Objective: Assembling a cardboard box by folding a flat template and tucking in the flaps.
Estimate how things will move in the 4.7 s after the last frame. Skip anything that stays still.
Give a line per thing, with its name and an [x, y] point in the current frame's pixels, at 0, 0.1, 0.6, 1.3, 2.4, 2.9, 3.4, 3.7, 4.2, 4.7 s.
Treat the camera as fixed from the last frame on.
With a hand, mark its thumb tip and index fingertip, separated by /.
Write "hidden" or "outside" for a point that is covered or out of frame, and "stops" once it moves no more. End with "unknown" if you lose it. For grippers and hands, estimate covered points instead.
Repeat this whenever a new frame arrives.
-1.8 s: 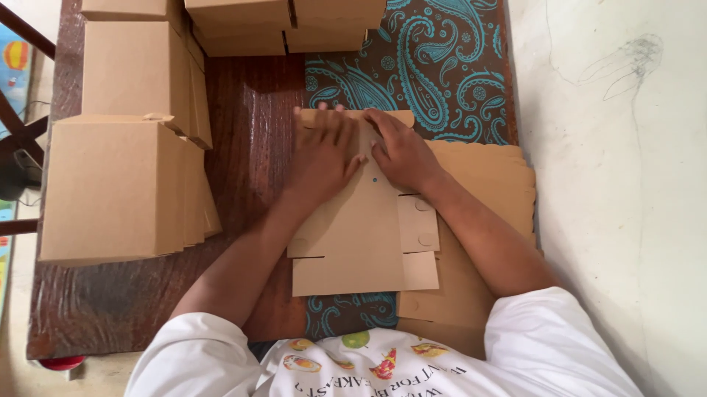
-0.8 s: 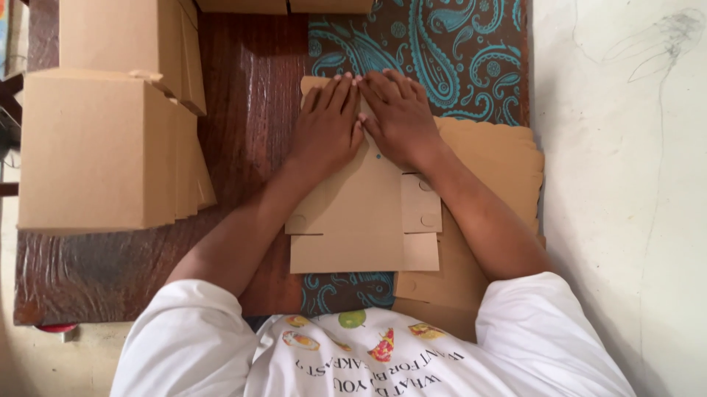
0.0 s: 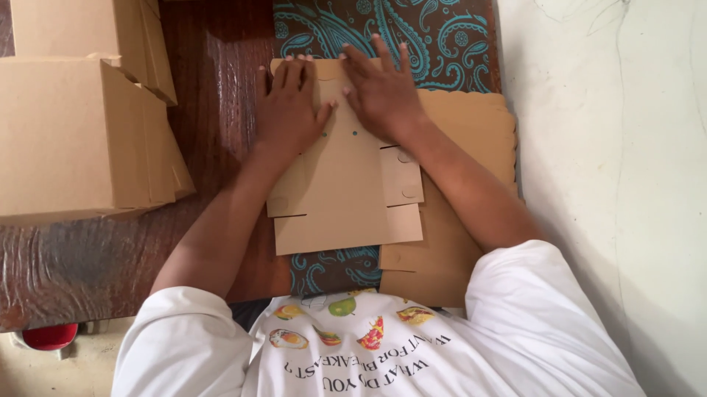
flat brown cardboard box template: [342, 148] [342, 147] [340, 147] [339, 141] [329, 100] [325, 103] [323, 111] [321, 127] stops
left hand: [331, 102]/[310, 59] [326, 103]/[302, 59] [317, 105]/[278, 58] [320, 111]/[312, 71] [372, 192]/[379, 140] [374, 187]/[373, 130] [373, 186]/[372, 128] [374, 183]/[364, 148] [373, 183]/[362, 150] [373, 183]/[366, 147]
right hand: [346, 89]/[344, 58] [364, 86]/[363, 54] [390, 82]/[389, 54] [370, 90]/[368, 51] [359, 29]/outside unknown

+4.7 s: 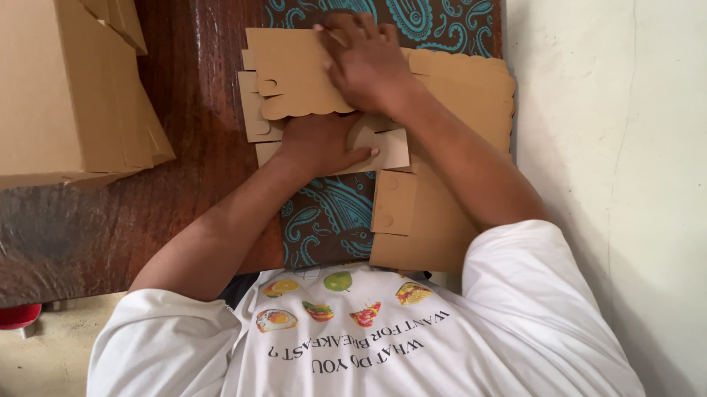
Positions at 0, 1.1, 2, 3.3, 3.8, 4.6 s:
flat brown cardboard box template: [320, 90] [323, 89] [321, 60] [324, 55] stops
left hand: [374, 150]/[366, 111] [379, 151]/[369, 111] [375, 147]/[372, 90] [308, 80]/[328, 59] [310, 83]/[329, 57] [329, 90]/[335, 67]
right hand: [325, 63]/[320, 29] [381, 134]/[372, 107] [381, 138]/[366, 105] [299, 136]/[321, 89] [311, 137]/[324, 83] [390, 123]/[384, 114]

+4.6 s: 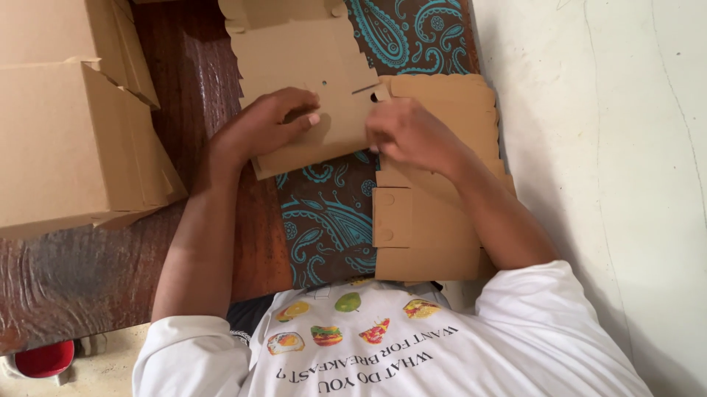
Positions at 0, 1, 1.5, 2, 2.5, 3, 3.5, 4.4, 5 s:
flat brown cardboard box template: [309, 88] [311, 91] [314, 95] [312, 93] [312, 92] [316, 94] [301, 83] [314, 136] [325, 121]
left hand: [314, 120]/[320, 100] [262, 91]/[225, 41] [268, 92]/[251, 58] [267, 92]/[255, 60] [269, 93]/[255, 60] [268, 94]/[256, 62] [241, 78]/[239, 62] [286, 118]/[276, 96] [307, 99]/[254, 34]
right hand: [375, 143]/[369, 136] [348, 73]/[341, 39] [280, 148]/[276, 91] [283, 154]/[275, 89] [334, 143]/[324, 91] [372, 134]/[364, 75] [419, 59]/[427, 32] [408, 66]/[414, 39] [344, 60]/[353, 12]

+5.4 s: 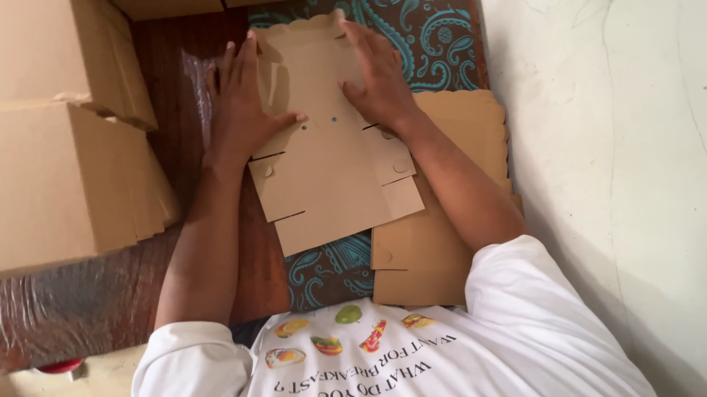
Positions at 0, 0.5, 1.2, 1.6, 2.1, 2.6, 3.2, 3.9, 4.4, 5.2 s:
flat brown cardboard box template: [323, 135] [322, 145] [324, 142] [323, 141] [323, 141] [324, 143] [325, 142] [324, 142] [319, 115] [322, 106]
left hand: [306, 118]/[251, 37] [305, 123]/[278, 58] [306, 120]/[281, 66] [306, 114]/[291, 58] [278, 88]/[247, 67] [246, 81]/[234, 52] [281, 103]/[284, 84] [289, 106]/[288, 77] [268, 94]/[258, 70] [261, 96]/[247, 66]
right hand: [344, 83]/[344, 24] [350, 70]/[368, 68] [340, 81]/[331, 50] [334, 77]/[314, 45] [347, 63]/[350, 38] [355, 55]/[362, 16] [333, 79]/[332, 66] [327, 102]/[317, 75] [355, 55]/[352, 50] [374, 89]/[373, 57]

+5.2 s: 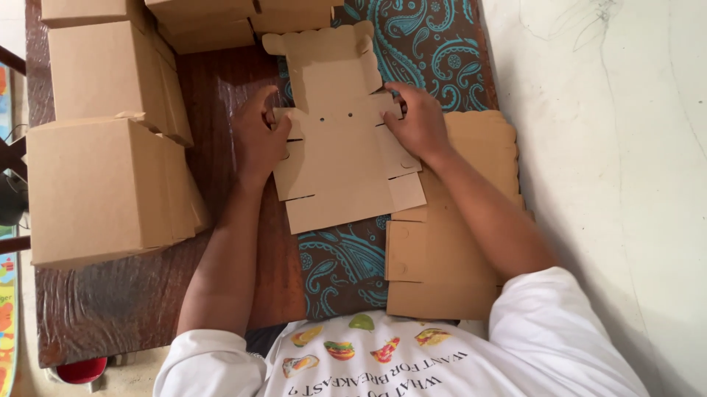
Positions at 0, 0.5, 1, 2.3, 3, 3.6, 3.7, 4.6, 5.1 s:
left hand: [285, 119]/[274, 92] [295, 116]/[299, 109] [303, 126]/[306, 124] [286, 143]/[292, 130] [295, 162]/[292, 137] [325, 163]/[298, 130] [320, 162]/[308, 132] [316, 164]/[319, 149] [296, 207]/[306, 180]
right hand: [387, 112]/[386, 84] [373, 120]/[369, 100] [367, 111]/[361, 111] [390, 119]/[385, 109] [397, 139]/[387, 108] [364, 151]/[381, 125] [369, 150]/[379, 128] [383, 157]/[385, 147] [424, 182]/[386, 169]

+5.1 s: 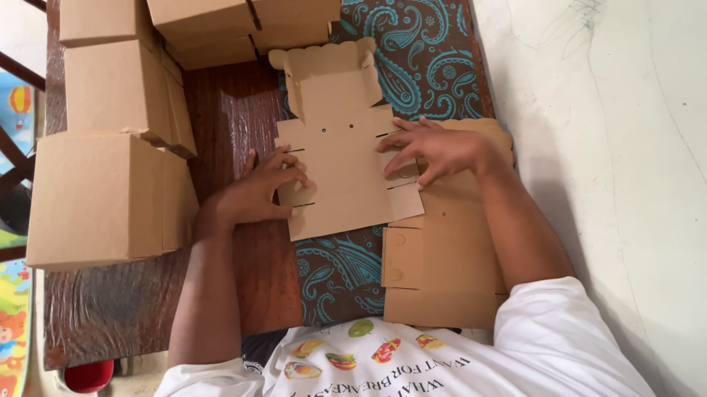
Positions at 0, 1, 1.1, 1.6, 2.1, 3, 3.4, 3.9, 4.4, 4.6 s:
left hand: [295, 214]/[305, 189] [314, 204]/[307, 189] [322, 206]/[306, 185] [335, 242]/[332, 179] [331, 212]/[307, 219] [348, 114]/[339, 108] [370, 117]/[369, 91] [371, 119]/[373, 89] [371, 118]/[373, 88] [368, 117]/[362, 84]
right hand: [420, 190]/[383, 177] [375, 203]/[389, 169] [376, 203]/[387, 168] [383, 228]/[369, 175] [385, 200]/[408, 198] [380, 101]/[381, 79] [368, 66]/[377, 33] [371, 55]/[364, 24] [365, 60]/[354, 33] [368, 55]/[358, 38]

